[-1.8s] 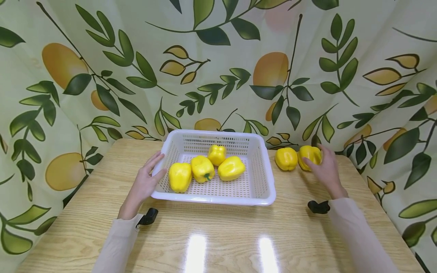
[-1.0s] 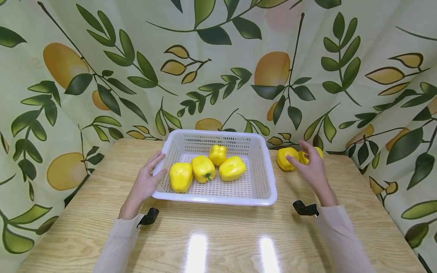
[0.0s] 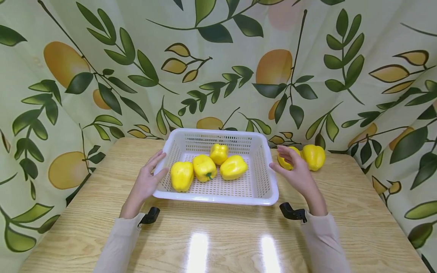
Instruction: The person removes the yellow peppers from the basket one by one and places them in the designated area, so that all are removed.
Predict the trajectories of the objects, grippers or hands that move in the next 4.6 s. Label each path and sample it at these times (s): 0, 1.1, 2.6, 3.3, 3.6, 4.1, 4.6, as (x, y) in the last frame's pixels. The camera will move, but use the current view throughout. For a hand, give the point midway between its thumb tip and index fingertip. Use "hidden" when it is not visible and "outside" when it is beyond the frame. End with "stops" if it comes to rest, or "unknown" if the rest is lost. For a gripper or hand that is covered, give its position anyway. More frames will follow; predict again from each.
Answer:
right hand: (278, 156) (248, 167) (235, 177) (240, 173) (240, 174) (240, 175) (238, 177)

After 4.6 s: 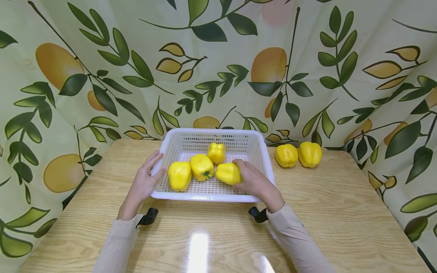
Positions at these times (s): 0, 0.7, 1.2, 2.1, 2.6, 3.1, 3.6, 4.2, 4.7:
yellow bell pepper: (229, 174) (230, 174) (232, 174) (229, 170) (229, 168) (231, 165) (235, 161) (248, 159) (261, 157)
right hand: (235, 176) (232, 174) (230, 176) (231, 170) (231, 168) (230, 165) (235, 159) (251, 156) (264, 153)

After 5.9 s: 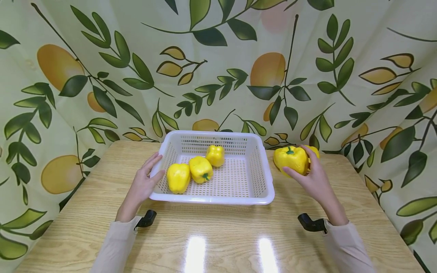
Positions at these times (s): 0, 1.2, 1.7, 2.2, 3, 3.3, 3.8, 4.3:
yellow bell pepper: (292, 162) (320, 160) (328, 162) (333, 160) (336, 158) (338, 158) (334, 160) (333, 161)
right hand: (297, 157) (328, 154) (335, 157) (342, 157) (347, 155) (349, 156) (346, 158) (345, 162)

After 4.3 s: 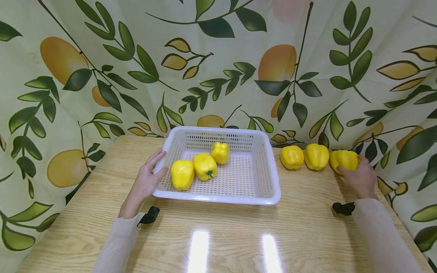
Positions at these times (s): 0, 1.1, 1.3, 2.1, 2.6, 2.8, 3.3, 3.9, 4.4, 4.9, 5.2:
right hand: (357, 162) (355, 164) (355, 164) (357, 165) (357, 164) (356, 164) (349, 163) (336, 162) (325, 160) (314, 159) (310, 158)

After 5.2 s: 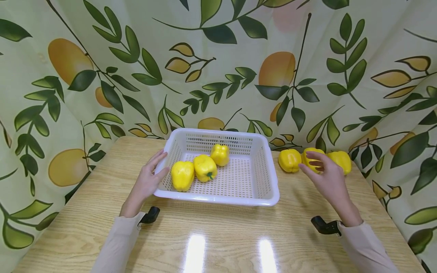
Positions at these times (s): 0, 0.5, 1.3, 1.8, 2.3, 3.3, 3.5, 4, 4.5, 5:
right hand: (307, 160) (297, 153) (276, 138) (261, 133) (250, 134) (229, 138) (226, 141) (222, 148) (224, 151) (225, 153)

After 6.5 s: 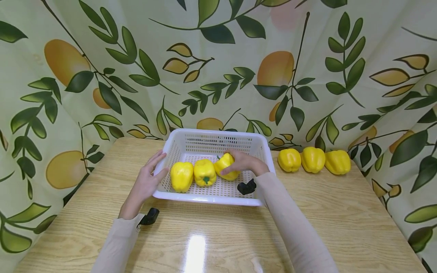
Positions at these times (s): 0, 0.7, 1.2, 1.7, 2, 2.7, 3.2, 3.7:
yellow bell pepper: (228, 167) (226, 160) (226, 158) (226, 155) (226, 155) (233, 153) (242, 154) (252, 156)
right hand: (223, 165) (221, 158) (221, 155) (222, 152) (223, 152) (230, 149) (240, 150) (251, 151)

